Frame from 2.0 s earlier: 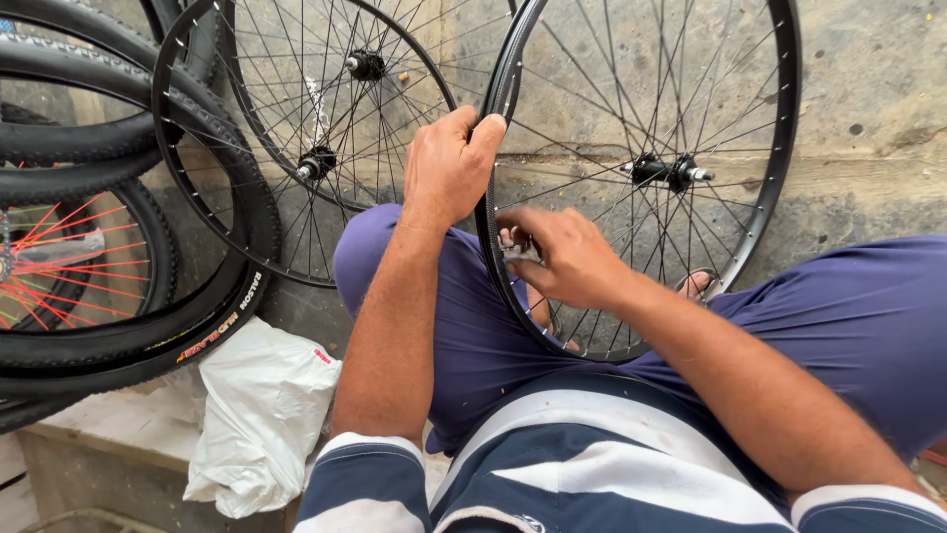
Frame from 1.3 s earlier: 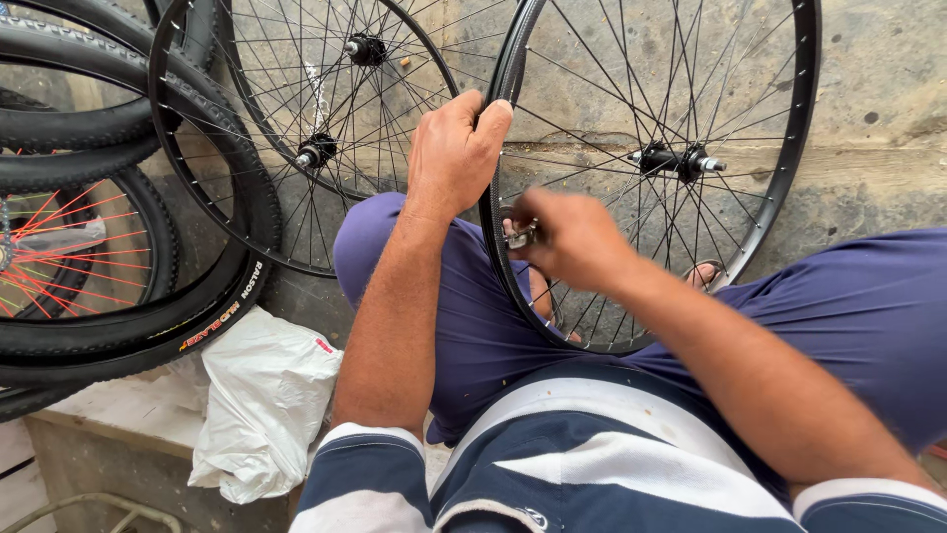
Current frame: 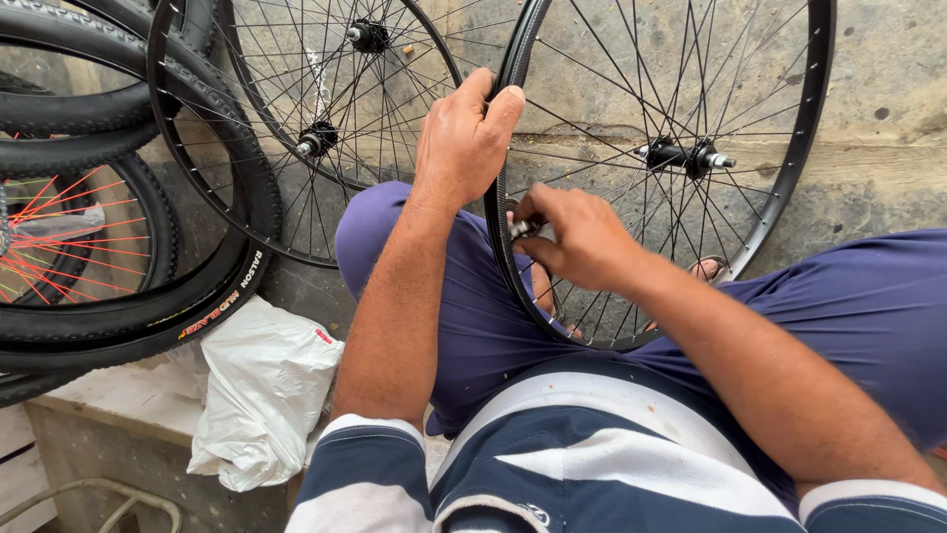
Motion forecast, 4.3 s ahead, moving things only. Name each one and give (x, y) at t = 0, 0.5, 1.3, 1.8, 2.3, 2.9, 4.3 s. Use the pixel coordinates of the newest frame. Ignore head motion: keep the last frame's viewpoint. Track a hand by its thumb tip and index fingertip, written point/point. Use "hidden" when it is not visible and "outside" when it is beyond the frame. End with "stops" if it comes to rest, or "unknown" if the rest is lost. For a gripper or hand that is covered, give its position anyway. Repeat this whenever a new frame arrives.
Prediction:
small metal spoke wrench: (521, 228) (548, 283) (526, 244) (521, 236) (525, 219) (529, 243) (525, 246)
left hand: (513, 87)/(488, 117) (521, 79)/(495, 59) (505, 72)/(504, 77) (504, 68)/(501, 71) (504, 70)/(500, 73) (509, 73)/(503, 79) (512, 80)/(506, 85)
right hand: (523, 248)/(521, 218) (556, 305)/(556, 286) (531, 259)/(519, 223) (531, 246)/(515, 208) (517, 256)/(507, 224) (532, 255)/(533, 227) (529, 279)/(528, 255)

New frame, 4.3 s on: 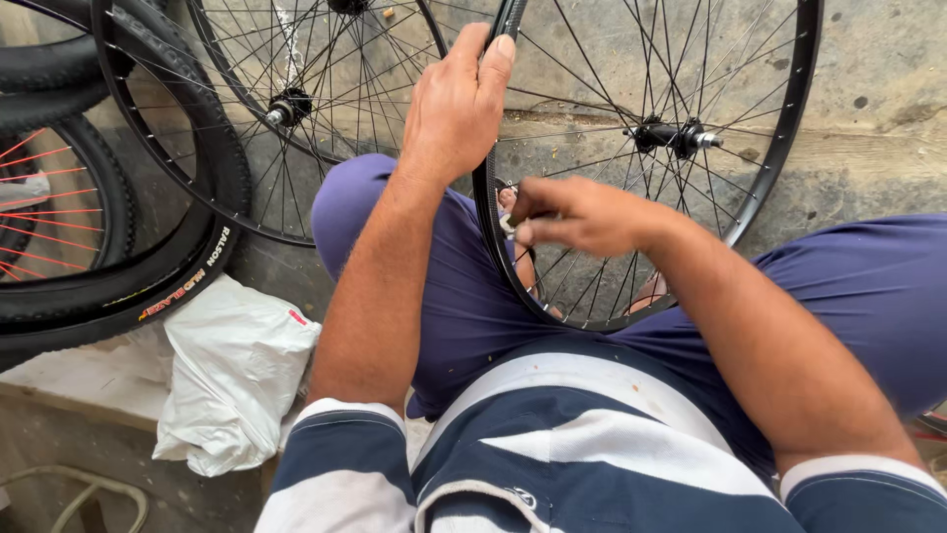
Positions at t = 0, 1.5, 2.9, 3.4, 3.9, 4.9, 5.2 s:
small metal spoke wrench: (512, 222) (520, 211) (505, 191) (503, 194) (509, 197) stops
left hand: (503, 42)/(496, 48) (506, 30)/(485, 4) (495, 31)/(471, 79) (496, 28)/(473, 79) (496, 36)/(474, 86) (498, 36)/(476, 86) (500, 29)/(483, 72)
right hand: (515, 256)/(515, 231) (524, 245)/(523, 224) (494, 217)/(499, 194) (509, 207)/(511, 170) (503, 225)/(496, 186) (501, 219)/(496, 180) (504, 230)/(502, 212)

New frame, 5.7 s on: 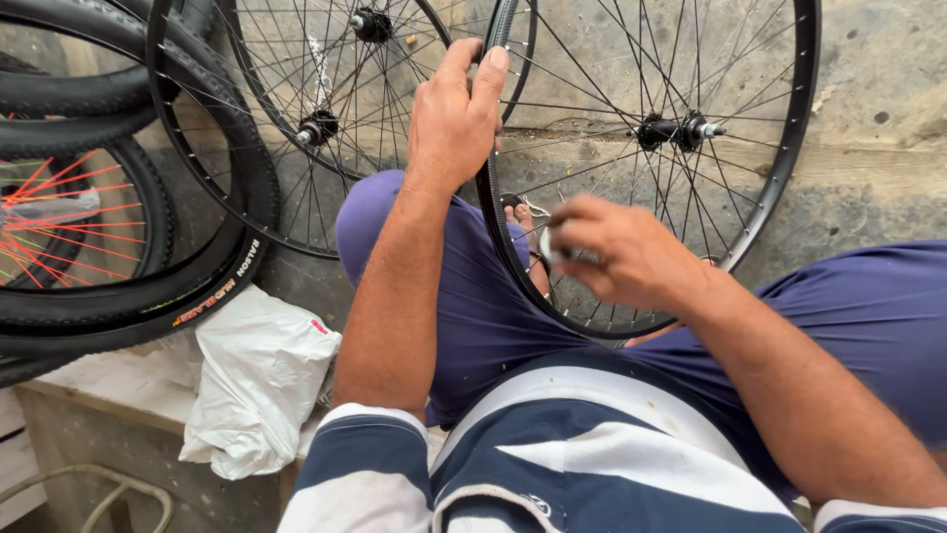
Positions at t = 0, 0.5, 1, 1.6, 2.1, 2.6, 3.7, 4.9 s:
black spoked bicycle wheel: (672, 132) (665, 146) (669, 144) (664, 135) (670, 133) (667, 144) (660, 121) outside
small metal spoke wrench: (552, 244) (515, 240) (519, 241) (516, 214) (522, 223) (517, 233) (594, 119) hidden
left hand: (499, 50)/(490, 51) (503, 52)/(496, 46) (509, 49)/(503, 46) (505, 37)/(490, 27) (512, 28)/(492, 16) (506, 53)/(495, 47) (471, 36)/(494, 85) (768, 116)/outside
right hand: (566, 273)/(564, 254) (515, 256)/(512, 235) (529, 251)/(523, 214) (506, 232)/(510, 221) (518, 223)/(519, 193) (512, 262)/(500, 231) (611, 122)/(602, 113) unknown

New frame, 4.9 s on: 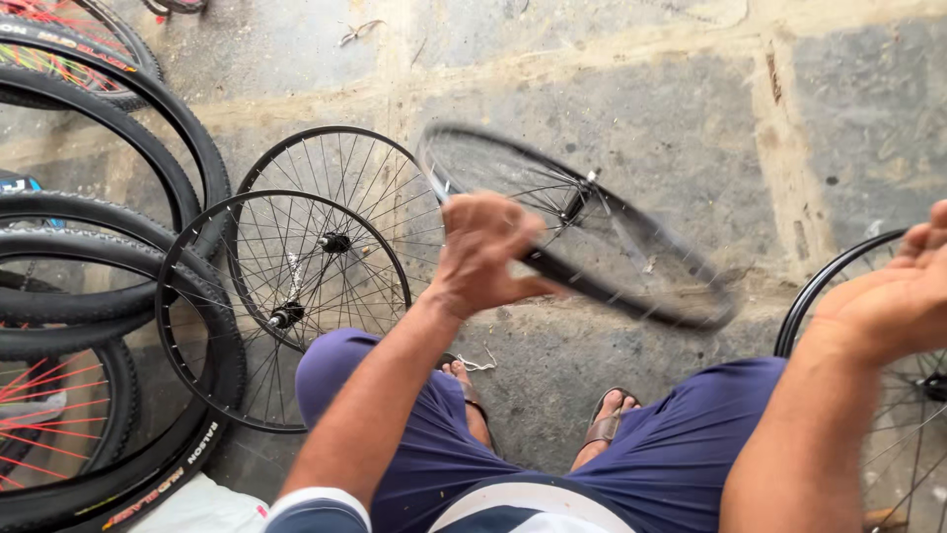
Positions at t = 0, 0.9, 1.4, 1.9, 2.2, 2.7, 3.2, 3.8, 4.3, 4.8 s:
black spoked bicycle wheel: (574, 210) (537, 286) (519, 308) (521, 309) stops
small metal spoke wrench: hidden (443, 307) (440, 358) (434, 379) stops
left hand: (569, 286)/(548, 212) (450, 403)/(432, 353) (422, 316)/(383, 268) (408, 257)/(399, 252) stops

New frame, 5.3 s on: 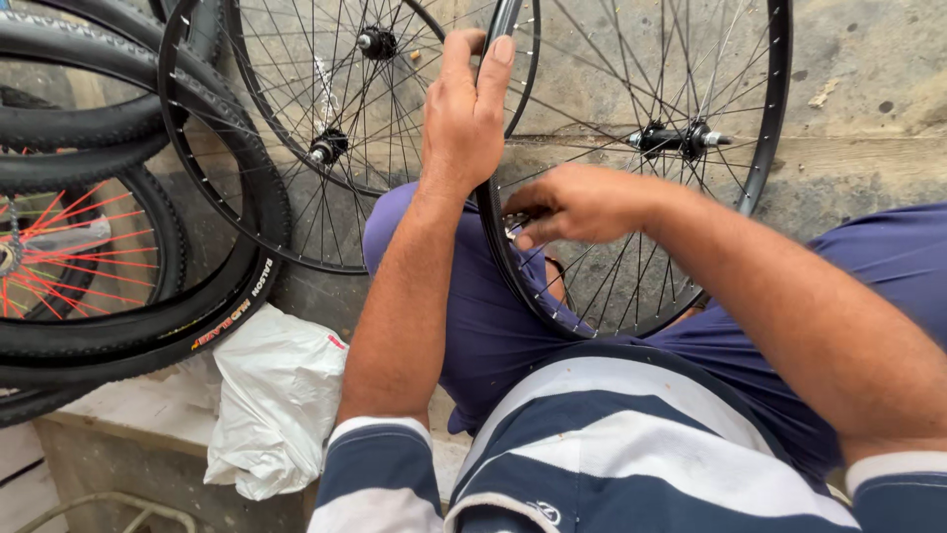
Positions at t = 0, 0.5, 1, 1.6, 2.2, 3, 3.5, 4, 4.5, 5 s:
black spoked bicycle wheel: (670, 141) (671, 139) (671, 143) (674, 140) (691, 136) (686, 146) stops
small metal spoke wrench: (516, 225) (524, 221) (520, 229) (519, 228) (564, 274) (534, 249) (532, 250) (537, 250) stops
left hand: (500, 42)/(490, 49) (505, 37)/(495, 39) (502, 41)/(494, 30) (505, 43)/(499, 52) (527, 57)/(503, 28) (518, 64)/(497, 82) (525, 61)/(510, 53) (528, 64)/(512, 52) (533, 62)/(514, 26) (535, 62)/(516, 30)
right hand: (521, 249)/(511, 212) (529, 244)/(511, 209) (527, 254)/(519, 226) (522, 235)/(527, 213) (568, 297)/(571, 282) (528, 260)/(520, 228) (541, 253)/(540, 237) (539, 272)/(523, 235) (548, 268)/(550, 244) (542, 265)/(524, 227)

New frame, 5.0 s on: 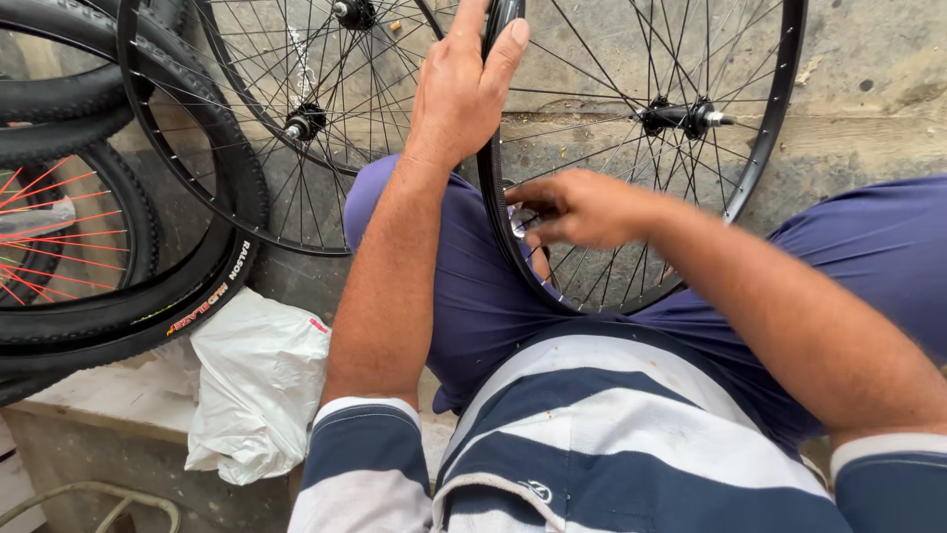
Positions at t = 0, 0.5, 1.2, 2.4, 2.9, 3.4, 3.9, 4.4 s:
small metal spoke wrench: (522, 219) (543, 234) (525, 197) (515, 202) (514, 206) (523, 200) (513, 205) (509, 201)
left hand: (518, 29)/outside (506, 35)/(493, 31) (510, 30)/(483, 62) (519, 32)/(485, 71) (517, 37)/(487, 50) (519, 37)/(489, 54) (517, 39)/(489, 55) (500, 41)/(475, 57)
right hand: (525, 242)/(507, 204) (548, 242)/(543, 227) (512, 215)/(513, 184) (521, 199)/(515, 176) (520, 212)/(518, 186) (524, 226)/(526, 199) (516, 221)/(505, 194) (513, 197)/(505, 182)

